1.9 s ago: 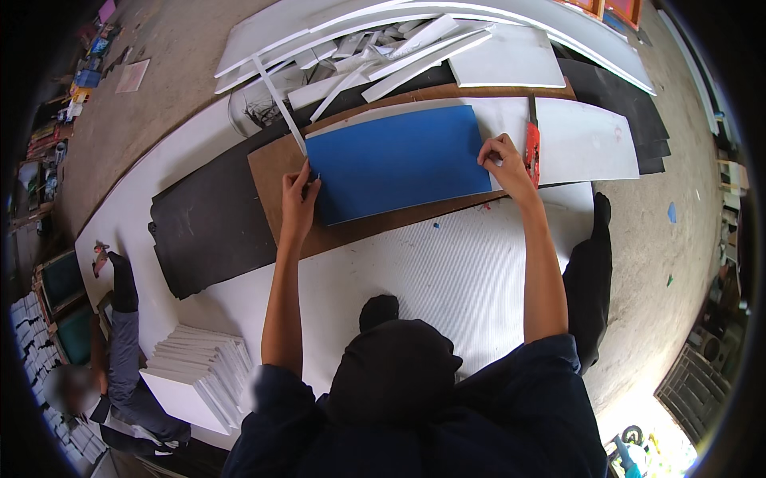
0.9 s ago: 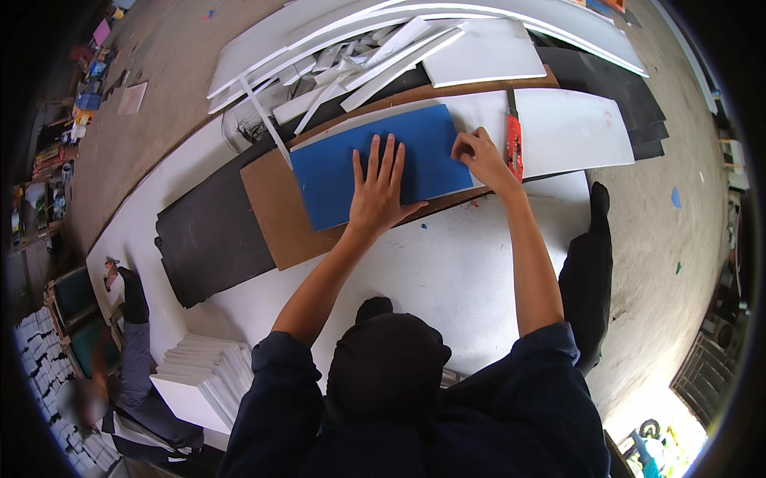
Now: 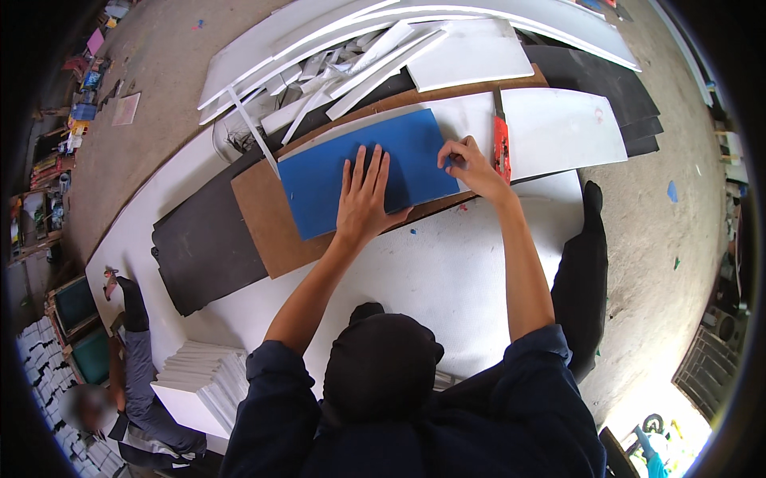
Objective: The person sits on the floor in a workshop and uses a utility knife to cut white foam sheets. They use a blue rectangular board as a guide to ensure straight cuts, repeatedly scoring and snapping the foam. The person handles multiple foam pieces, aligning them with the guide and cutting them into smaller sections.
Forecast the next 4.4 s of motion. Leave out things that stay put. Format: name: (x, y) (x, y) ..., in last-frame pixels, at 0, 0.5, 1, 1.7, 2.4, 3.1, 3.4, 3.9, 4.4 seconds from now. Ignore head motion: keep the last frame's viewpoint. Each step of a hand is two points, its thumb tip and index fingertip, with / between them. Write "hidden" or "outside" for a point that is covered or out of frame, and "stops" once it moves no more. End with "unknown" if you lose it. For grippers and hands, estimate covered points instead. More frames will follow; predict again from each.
red utility knife: (502, 141) (502, 141) (502, 141) (502, 141) (502, 141) (502, 141) (502, 141) (498, 126) (487, 168)
left hand: (406, 210)/(389, 155) (410, 212)/(390, 157) (316, 203)/(288, 188) (316, 211)/(299, 189) (308, 212)/(299, 188) (399, 181)/(402, 163) (435, 154)/(438, 137) (436, 161)/(427, 132) (427, 159)/(423, 131)
right hand: (449, 171)/(443, 164) (450, 170)/(442, 157) (458, 173)/(452, 145) (455, 166)/(456, 140) (464, 162)/(463, 137) (571, 253)/(565, 227) (553, 221)/(550, 210) (491, 146)/(503, 129) (503, 154)/(474, 165)

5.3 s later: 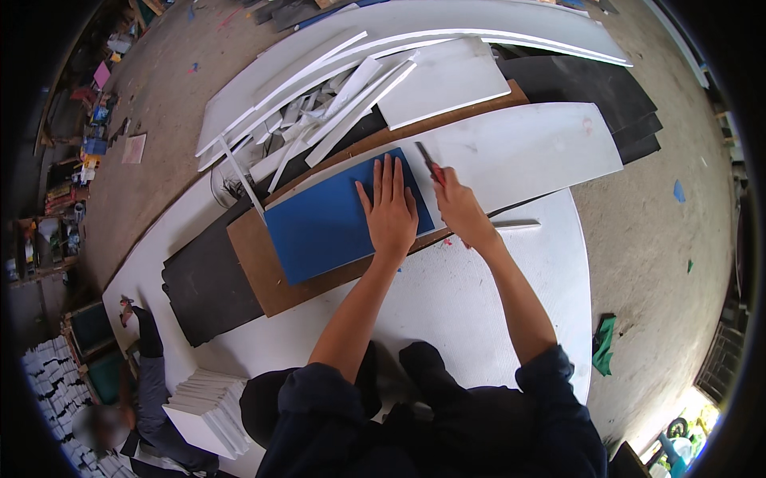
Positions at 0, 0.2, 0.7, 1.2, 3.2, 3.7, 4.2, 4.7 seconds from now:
red utility knife: (438, 176) (414, 161) (409, 161) (423, 200) (448, 252) (461, 225) (408, 153) (445, 244)
right hand: (438, 189)/(442, 181) (416, 175)/(426, 168) (411, 169)/(419, 168) (428, 206)/(434, 206) (446, 264)/(456, 254) (458, 237)/(467, 233) (404, 160)/(415, 161) (445, 254)/(452, 250)

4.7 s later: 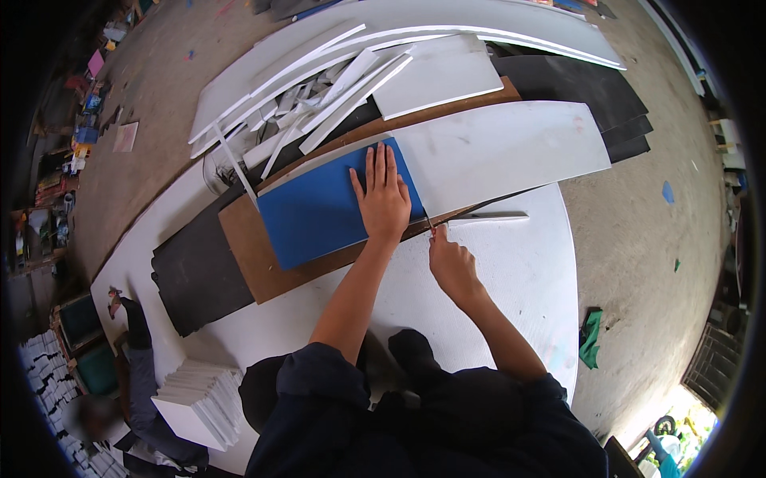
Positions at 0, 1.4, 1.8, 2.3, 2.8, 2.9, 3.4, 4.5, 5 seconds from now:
blue rectangular guide board: (339, 203) (225, 223) stops
red utility knife: (433, 231) (462, 213) (503, 167) (498, 160) (444, 186) (446, 189) (430, 182) (422, 161) (432, 174)
long white foam sheet: (439, 163) (439, 162) (450, 167) (461, 131) (437, 146) (442, 148) (443, 143) (450, 135) (440, 140)
left hand: (397, 177)/(388, 149) (381, 166)/(365, 131) (401, 163)/(377, 124) (381, 142)/(354, 114) (392, 138)/(383, 119) (396, 135)/(386, 120) (394, 132)/(386, 123) (404, 142)/(393, 123) (408, 137)/(397, 122)
right hand: (433, 241)/(440, 237) (463, 221)/(465, 199) (499, 182)/(506, 152) (502, 191)/(506, 162) (451, 216)/(454, 210) (451, 218)/(458, 209) (441, 222)/(451, 203) (425, 188)/(437, 185) (433, 199)/(451, 203)

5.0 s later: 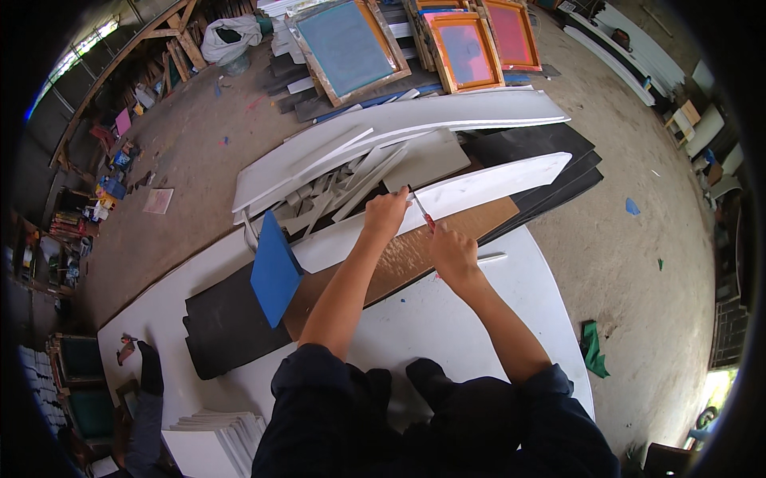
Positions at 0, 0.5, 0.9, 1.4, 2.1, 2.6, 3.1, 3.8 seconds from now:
red utility knife: (429, 221) (428, 225) (429, 236) (427, 236) (423, 240) (428, 253) (440, 277) (491, 204)
long white foam sheet: (431, 203) (435, 209) (438, 218) (434, 214) (431, 219) (434, 210) (461, 178) (508, 165)
small white foam panel: hidden hidden hidden hidden hidden hidden (349, 228) (407, 234)
left hand: (410, 203)/(402, 194) (413, 211)/(405, 203) (416, 215)/(408, 207) (414, 215)/(405, 207) (420, 223)/(419, 209) (420, 213)/(414, 204) (405, 199)/(387, 171) (425, 209)/(406, 180)
right hand: (431, 236)/(443, 239) (433, 248)/(439, 243) (432, 251)/(441, 249) (428, 250)/(437, 252) (425, 254)/(428, 251) (431, 267)/(435, 266) (442, 289)/(450, 292) (460, 232)/(474, 224)

